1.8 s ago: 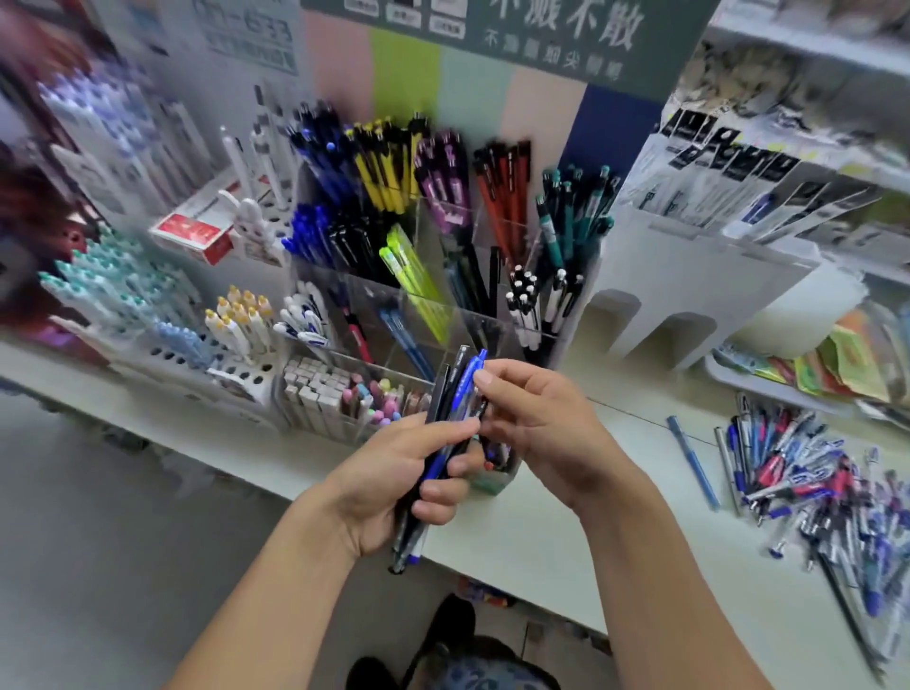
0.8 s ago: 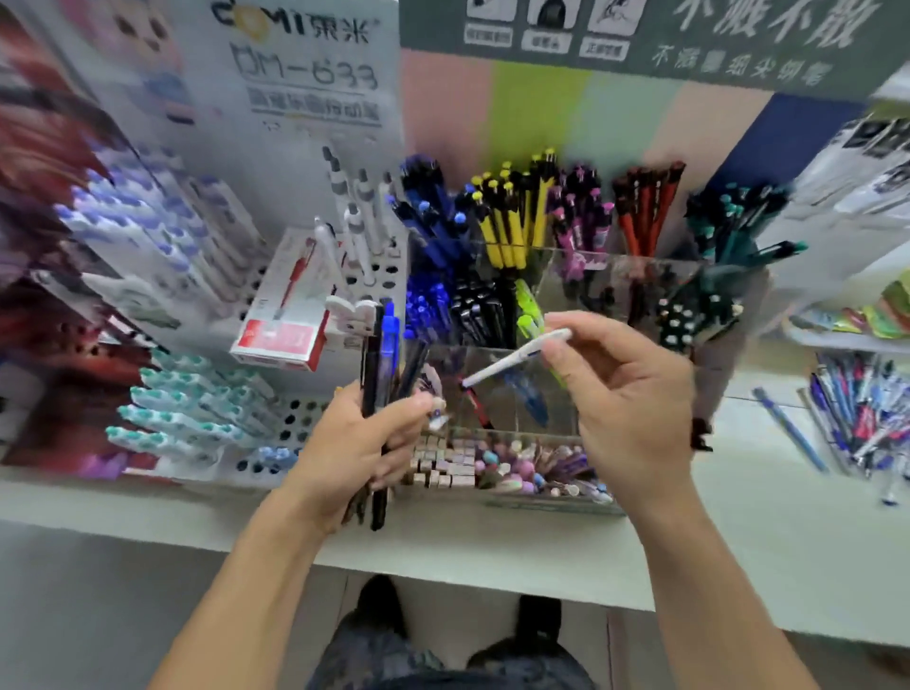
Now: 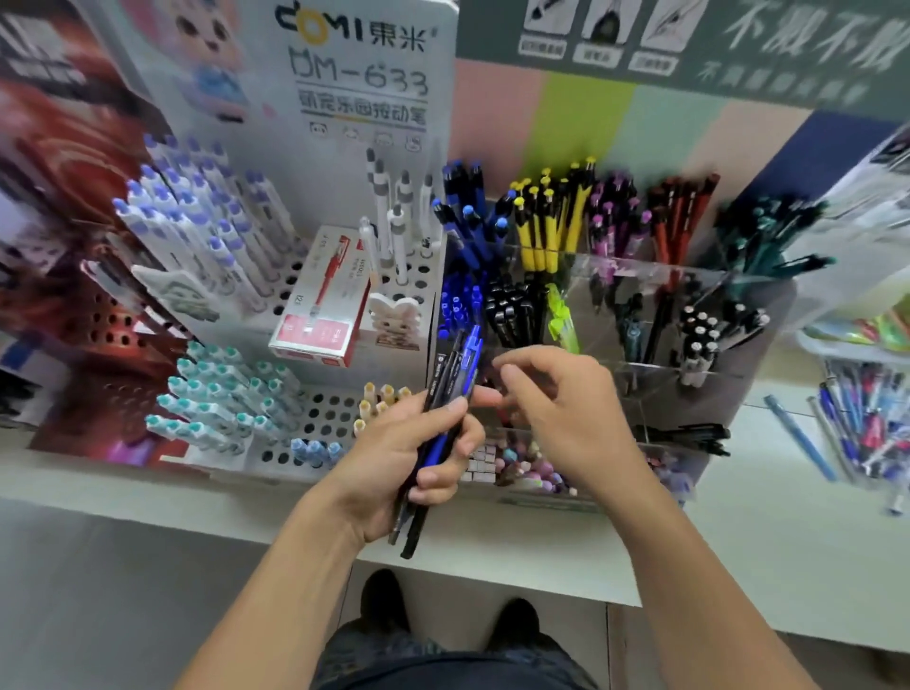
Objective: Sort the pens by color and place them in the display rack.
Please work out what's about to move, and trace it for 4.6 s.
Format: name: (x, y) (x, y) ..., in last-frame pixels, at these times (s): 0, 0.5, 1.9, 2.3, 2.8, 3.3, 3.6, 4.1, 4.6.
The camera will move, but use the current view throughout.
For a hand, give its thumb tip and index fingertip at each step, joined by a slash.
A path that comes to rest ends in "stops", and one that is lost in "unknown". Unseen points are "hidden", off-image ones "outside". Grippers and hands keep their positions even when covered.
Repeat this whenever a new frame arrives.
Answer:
bunch of black pens: (432, 420) (475, 392) (438, 407) (454, 398) (568, 408) (608, 406) (652, 400) (683, 352) (637, 285)
blue click pen: (452, 398) (560, 303) hidden hidden hidden hidden hidden hidden hidden
slim black pen: hidden hidden hidden hidden (537, 465) (548, 458) (574, 470) (502, 423) (466, 361)
left hand: (467, 404)/(499, 401) (514, 352)/(506, 386) (445, 360)/(476, 356) (475, 367)/(490, 356) (581, 400)/(570, 423) (620, 426)/(573, 410) (628, 431)/(606, 422) (546, 363)/(524, 381) (499, 347)/(483, 357)
right hand: (500, 371)/(490, 364) (587, 288)/(576, 287) (479, 282)/(488, 287) (483, 264)/(474, 283) (592, 348)/(598, 315) (614, 376)/(622, 351) (674, 376)/(645, 369) (690, 318)/(676, 342) (638, 260)/(630, 279)

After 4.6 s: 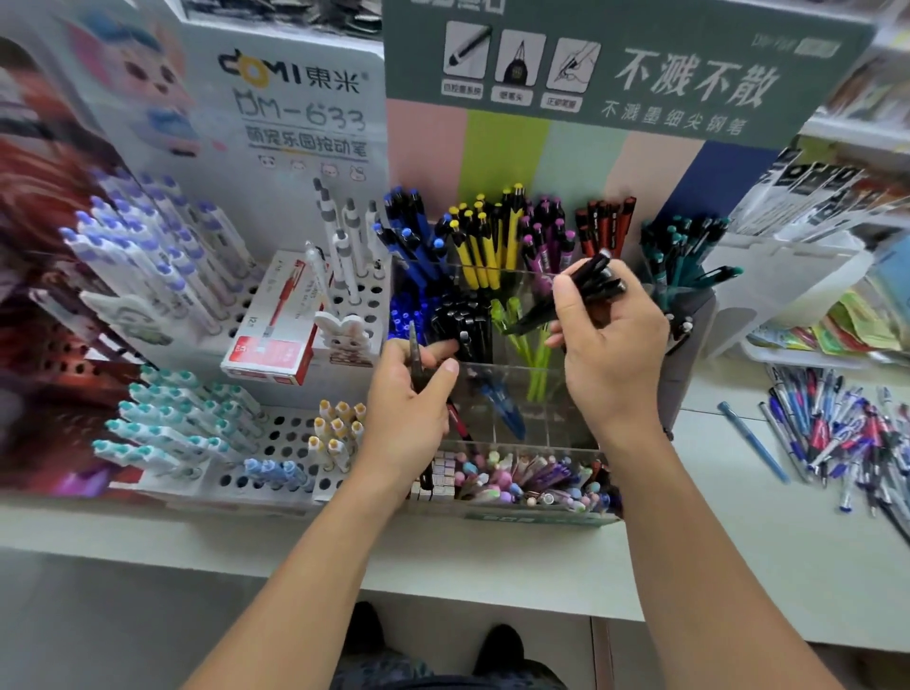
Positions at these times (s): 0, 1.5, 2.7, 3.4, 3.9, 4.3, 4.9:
slim black pen: (417, 373) (518, 340) hidden hidden hidden hidden hidden
light blue pen: (754, 442) (754, 442) (754, 442) (754, 442) (793, 477) (834, 513) outside
white pens with blue clips: hidden hidden hidden hidden hidden (801, 457) outside
pink and black pens: hidden hidden hidden hidden hidden (799, 441) outside
left hand: (448, 358)/(433, 368) (495, 344)/(506, 334) (519, 396)/(514, 394) (882, 518)/(812, 508) (842, 453)/(762, 415) (797, 465)/(794, 465) outside
right hand: (565, 273)/(560, 291) (586, 361)/(573, 348) (612, 378)/(610, 355) outside (886, 496)/(885, 500) (888, 484)/(885, 490) (892, 433)/(867, 430)

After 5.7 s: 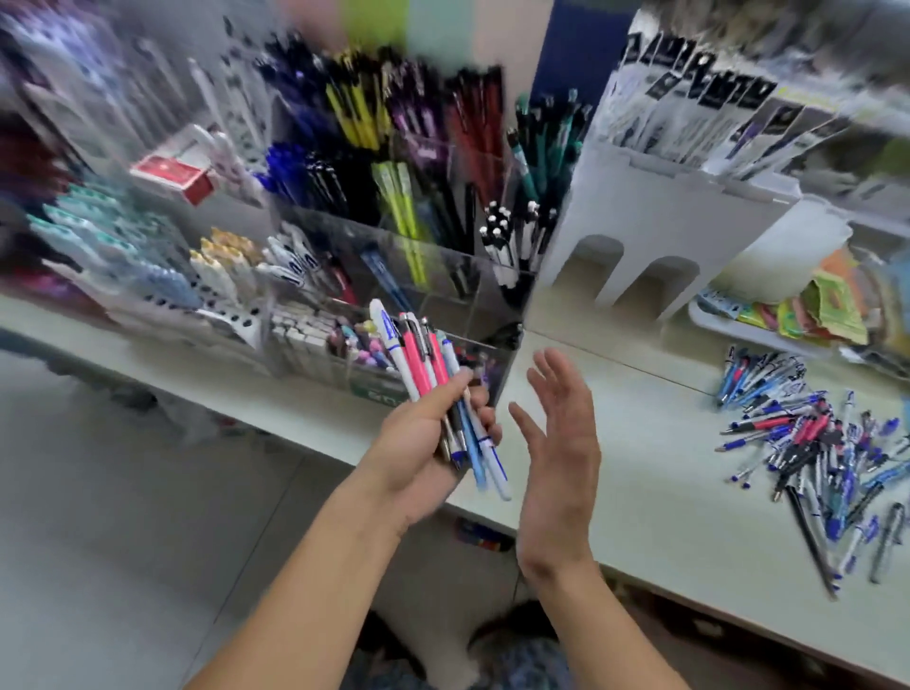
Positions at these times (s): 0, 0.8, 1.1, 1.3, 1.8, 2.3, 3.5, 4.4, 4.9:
light blue pen: (464, 415) (337, 324) hidden hidden hidden hidden hidden (231, 271) (225, 310)
white pens with blue clips: (412, 381) (370, 284) (457, 223) (423, 283) (335, 295) (348, 283) (314, 247) (348, 245) (328, 229)
pink and black pens: (424, 381) (305, 270) (329, 279) (340, 279) (317, 286) (312, 275) (252, 255) (211, 241) (214, 264)
black click pen: hidden hidden hidden hidden hidden hidden (273, 243) (214, 220) (213, 249)
blue click pen: hidden hidden hidden (345, 254) (326, 261) hidden (248, 244) (202, 225) hidden
left hand: (480, 371)/(483, 382) (343, 276)/(355, 278) (341, 287)/(336, 298) (334, 296)/(329, 281) (298, 296)/(308, 270) (319, 314)/(320, 297) (294, 266)/(287, 267) (255, 248)/(233, 252) (237, 282)/(241, 275)
right hand: (567, 397)/(546, 350) (382, 305)/(375, 301) (471, 221)/(464, 217) (432, 237)/(409, 249) (342, 235)/(328, 248) (341, 230)/(330, 236) (276, 202)/(286, 220) (362, 188)/(353, 205) (335, 198)/(324, 216)

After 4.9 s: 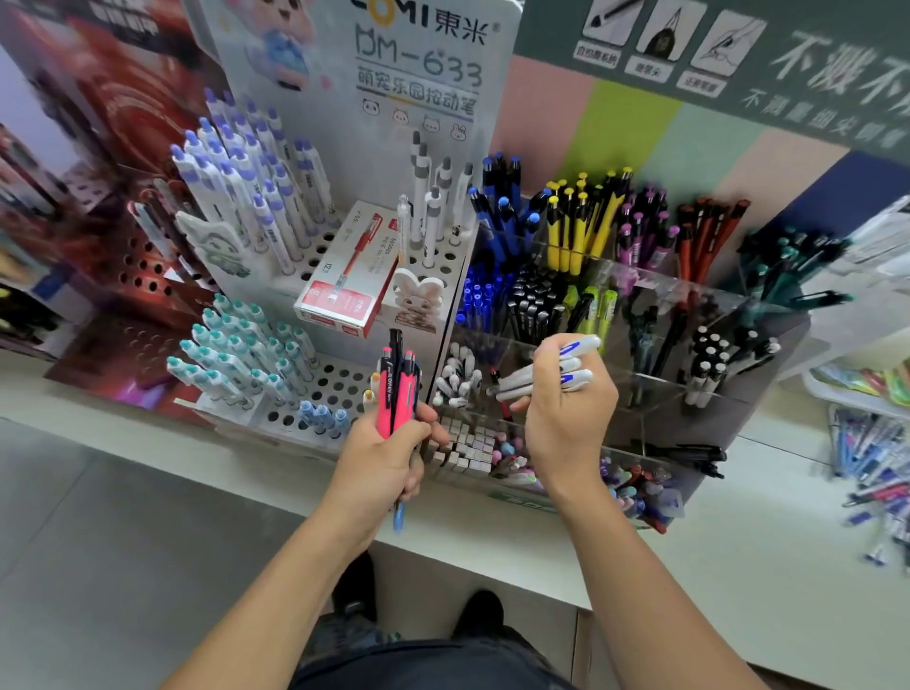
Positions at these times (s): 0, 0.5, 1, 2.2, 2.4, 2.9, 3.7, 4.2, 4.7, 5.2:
light blue pen: (404, 452) (403, 452) (456, 464) (504, 464) (488, 470) (462, 467) (506, 433) (503, 441) (516, 438) (705, 387)
white pens with blue clips: (543, 373) (476, 385) hidden hidden hidden hidden hidden hidden hidden hidden
pink and black pens: (397, 405) (391, 408) (451, 420) (546, 457) (533, 449) (540, 376) hidden hidden (508, 386) (508, 386)
black click pen: (394, 387) (385, 391) (446, 405) (524, 424) (506, 415) (476, 426) (656, 342) (575, 319) hidden hidden
blue click pen: hidden hidden hidden (495, 429) (483, 422) (457, 417) (508, 388) (506, 406) (555, 400) (548, 428)
left hand: (423, 424)/(431, 419) (419, 421)/(430, 414) (488, 441)/(480, 437) (532, 464)/(534, 448) (509, 416)/(508, 449) (492, 433)/(509, 418) (546, 382)/(565, 399) (520, 374)/(543, 390) (564, 420)/(567, 416) (546, 431)/(561, 448)
right hand: (552, 338)/(535, 356) (474, 379)/(484, 364) (489, 377)/(487, 378) (559, 406)/(554, 428) (552, 398)/(549, 420) (526, 367)/(530, 368) (699, 318)/(679, 312) (564, 326)/(566, 327) (599, 370)/(583, 382) (760, 382)/(755, 376)

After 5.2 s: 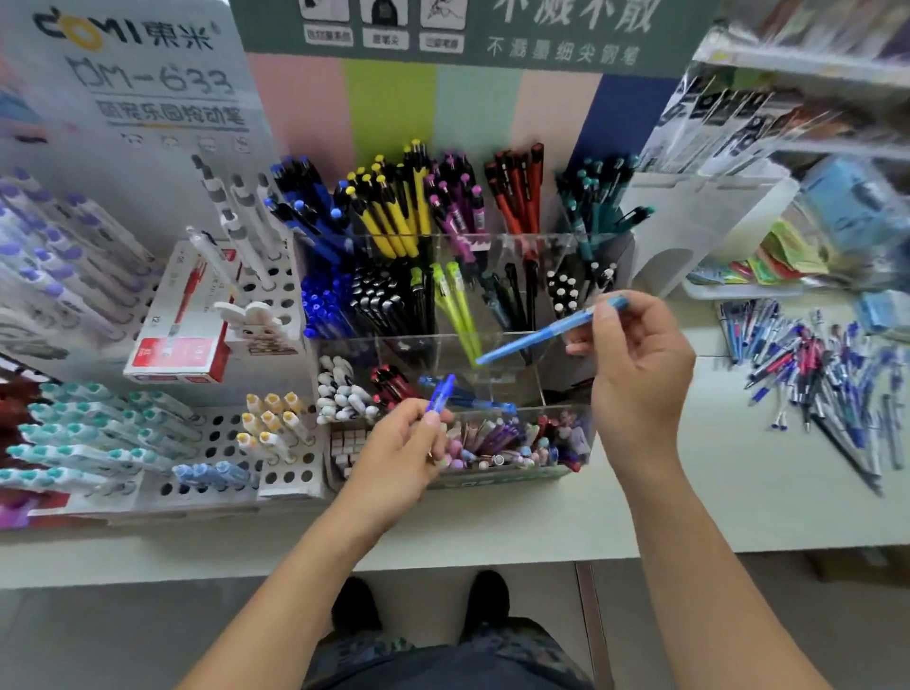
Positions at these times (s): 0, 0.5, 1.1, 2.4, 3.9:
light blue pen: (552, 330) (474, 389) (436, 388) hidden hidden
blue click pen: (434, 413) (415, 428) (388, 403) (342, 308) hidden
left hand: (432, 416)/(451, 428) (420, 403)/(439, 396) (399, 387)/(393, 377) (338, 363)/(315, 308) (775, 340)/(721, 326)
right hand: (596, 310)/(587, 307) (463, 394)/(462, 384) (442, 407)/(436, 375) (333, 308)/(347, 291) (826, 374)/(827, 383)

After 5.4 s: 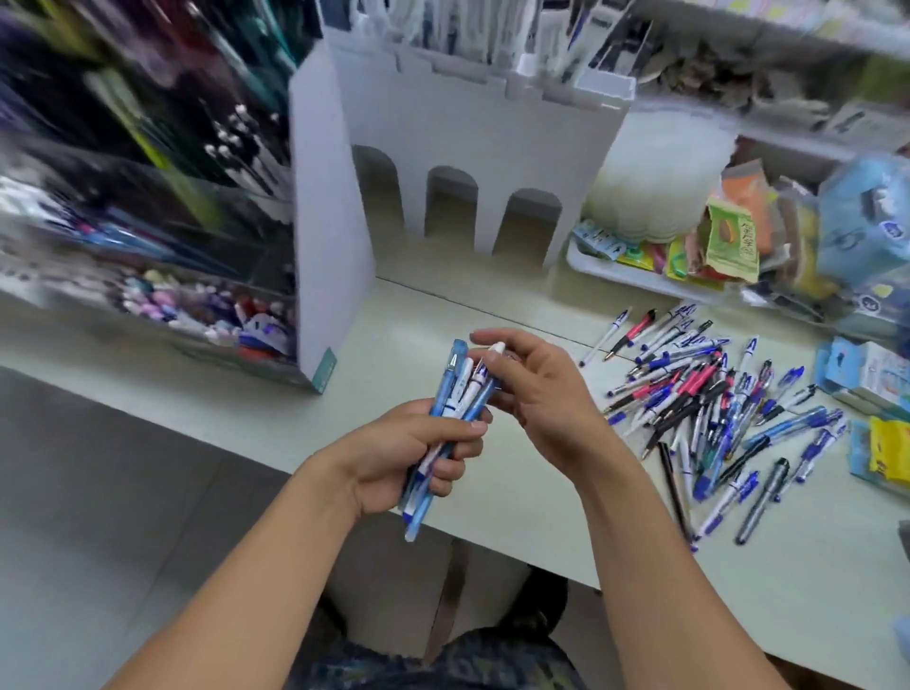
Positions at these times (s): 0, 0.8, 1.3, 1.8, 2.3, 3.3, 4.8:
bunch of light blue pens: (435, 441) (17, 347) outside outside outside outside (89, 169)
pair of white pens with blue clips: (458, 413) (70, 331) outside outside (6, 146) hidden hidden
left hand: (490, 430)/(489, 427) (95, 336)/(110, 319) outside/(17, 232) outside outside (12, 233)/(40, 234) (75, 234)/(87, 227)
right hand: (481, 357)/(470, 343) (72, 284)/(94, 262) (27, 203)/(28, 191) outside (9, 123)/(2, 131) outside (120, 147)/(127, 165)

